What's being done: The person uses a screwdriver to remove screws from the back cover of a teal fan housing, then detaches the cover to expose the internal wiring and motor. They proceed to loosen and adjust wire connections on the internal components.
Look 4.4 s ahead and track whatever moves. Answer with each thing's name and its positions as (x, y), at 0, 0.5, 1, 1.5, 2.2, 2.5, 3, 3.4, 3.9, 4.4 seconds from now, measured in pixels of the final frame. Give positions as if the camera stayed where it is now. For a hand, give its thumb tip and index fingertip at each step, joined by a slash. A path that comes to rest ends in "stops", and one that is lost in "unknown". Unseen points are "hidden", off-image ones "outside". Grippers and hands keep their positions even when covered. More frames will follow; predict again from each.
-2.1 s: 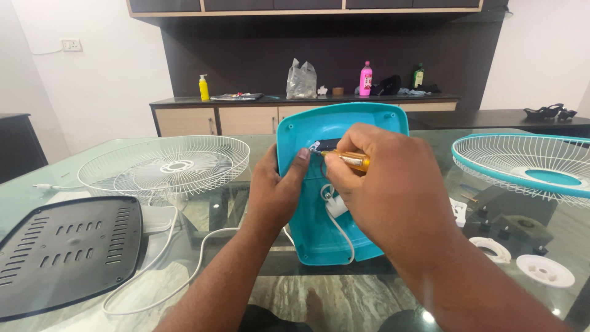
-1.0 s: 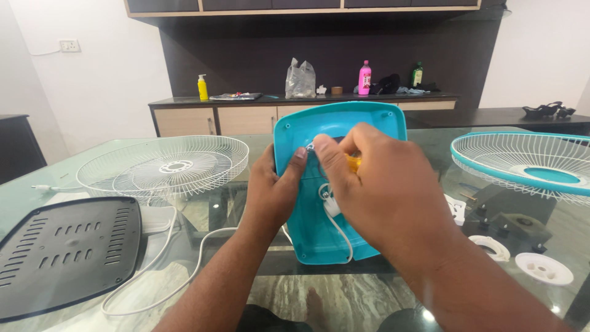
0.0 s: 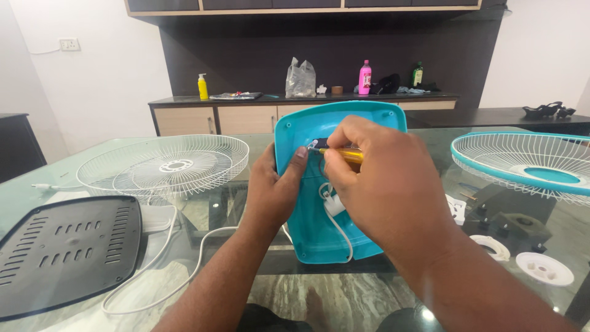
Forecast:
right hand: (328, 150)/(336, 145) (331, 140)/(352, 160) (321, 162)/(332, 150) (321, 147)/(338, 156) (328, 153)/(341, 151) (333, 159)/(335, 152) (324, 151)/(343, 164) (326, 161)/(330, 146) (329, 158)/(339, 157) (325, 150)/(339, 156)

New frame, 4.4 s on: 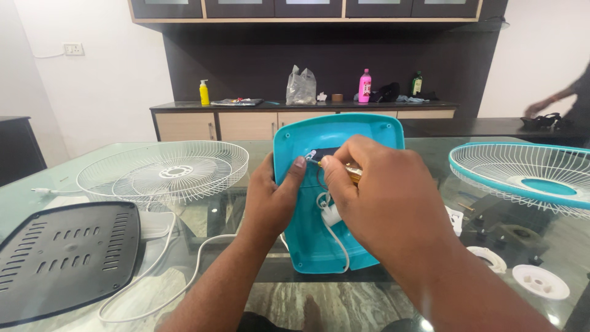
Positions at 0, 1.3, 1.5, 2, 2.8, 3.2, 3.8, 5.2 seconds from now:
yellow-handled screwdriver: (351, 172) (348, 170) (348, 171) (345, 170) (369, 194) (392, 181) (405, 181) (494, 213)
small metal screw: (308, 160) (308, 160) (308, 160) (310, 157) (308, 155) (304, 145) (368, 187) hidden
left hand: (301, 160)/(301, 158) (304, 161)/(284, 135) (305, 161)/(278, 124) (309, 166)/(310, 149) (307, 158)/(300, 151) (302, 149)/(300, 141) (364, 190)/(366, 181) (437, 252)/(443, 245)
right hand: (326, 161)/(339, 167) (333, 173)/(340, 163) (333, 173)/(339, 163) (339, 179)/(339, 159) (365, 203)/(380, 197) (382, 204)/(366, 196) (363, 205)/(372, 189) (471, 247)/(480, 238)

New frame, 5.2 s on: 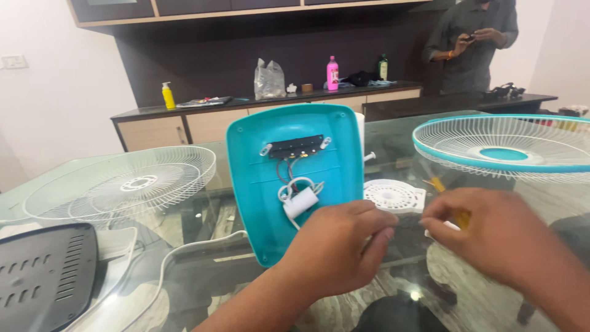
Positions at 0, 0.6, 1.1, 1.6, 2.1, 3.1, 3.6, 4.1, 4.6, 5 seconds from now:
yellow-handled screwdriver: (442, 192) (524, 198) (523, 201) (529, 204) (556, 209) (431, 171) (365, 173) (361, 177) (364, 176) (366, 171)
left hand: (387, 237)/(393, 230) (502, 251)/(507, 233) (500, 249)/(505, 228) (488, 236)/(489, 215) (461, 209)/(463, 193) (293, 103)/(283, 81) (313, 148)/(306, 113) stops
right hand: (425, 226)/(433, 217) (519, 239)/(526, 238) (517, 235)/(520, 235) (521, 244)/(520, 232) (526, 240)/(533, 225) (420, 182)/(441, 141) (352, 166)/(357, 152) (348, 172)/(356, 163) (349, 170)/(355, 164) (346, 163)/(354, 161)

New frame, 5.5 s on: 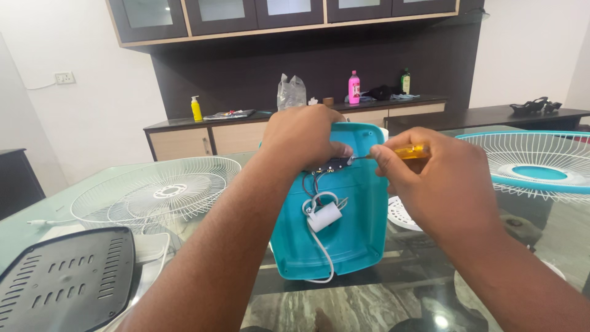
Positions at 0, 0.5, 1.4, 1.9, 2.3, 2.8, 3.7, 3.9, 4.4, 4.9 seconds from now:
yellow-handled screwdriver: (396, 153) (395, 154) (400, 157) (394, 166) (398, 168) (389, 168) (392, 165) (393, 165) (391, 163) (399, 167)
left hand: (348, 156)/(340, 124) (348, 157)/(337, 120) (347, 156)/(336, 121) (347, 157)/(333, 120) (347, 157)/(335, 121) (346, 158)/(333, 122) (343, 170)/(332, 122) stops
right hand: (374, 152)/(382, 152) (366, 153)/(378, 165) (377, 147)/(398, 172) (371, 163)/(394, 165) (374, 159)/(391, 180) (369, 169)/(386, 170) (373, 165)/(381, 162) (368, 161)/(379, 160) (372, 165)/(379, 161) (376, 153)/(393, 168)

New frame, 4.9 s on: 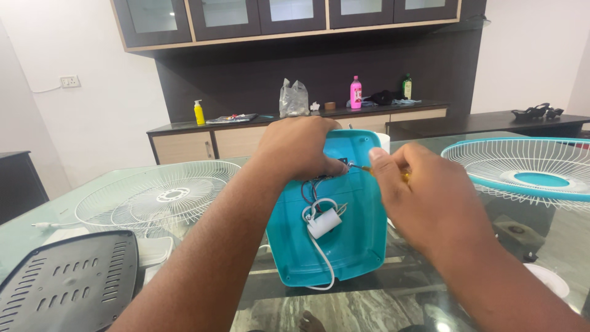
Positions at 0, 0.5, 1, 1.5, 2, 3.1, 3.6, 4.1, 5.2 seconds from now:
yellow-handled screwdriver: (398, 175) (392, 177) (394, 175) (387, 181) (386, 174) (398, 178) (385, 179) (390, 180) (395, 185)
right hand: (376, 161)/(393, 176) (372, 175)/(380, 171) (372, 171)/(385, 181) (361, 171)/(374, 174) (370, 178)/(381, 169) (374, 165)/(392, 186) (366, 176)/(372, 167) (378, 184)/(379, 171) (370, 177)/(376, 170)

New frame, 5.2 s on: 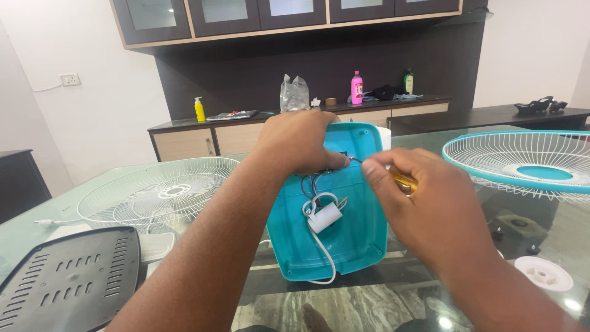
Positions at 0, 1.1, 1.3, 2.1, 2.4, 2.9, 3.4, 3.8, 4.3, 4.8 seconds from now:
yellow-handled screwdriver: (395, 177) (391, 179) (391, 177) (379, 177) (385, 156) (362, 150) (366, 156) (387, 175) (389, 212) (390, 214)
left hand: (346, 170)/(331, 120) (346, 169)/(327, 118) (346, 168)/(326, 118) (345, 167)/(327, 120) (344, 166)/(327, 118) (344, 168)/(328, 122) (344, 168)/(327, 118) (345, 169)/(325, 116) (343, 171)/(323, 117) (342, 140)/(319, 103)
right hand: (370, 169)/(376, 162) (382, 187)/(372, 173) (380, 182)/(374, 168) (382, 185)/(377, 173) (369, 165)/(373, 155) (356, 158)/(350, 147) (356, 162)/(353, 149) (369, 179)/(376, 173) (364, 218)/(371, 211) (367, 212)/(370, 208)

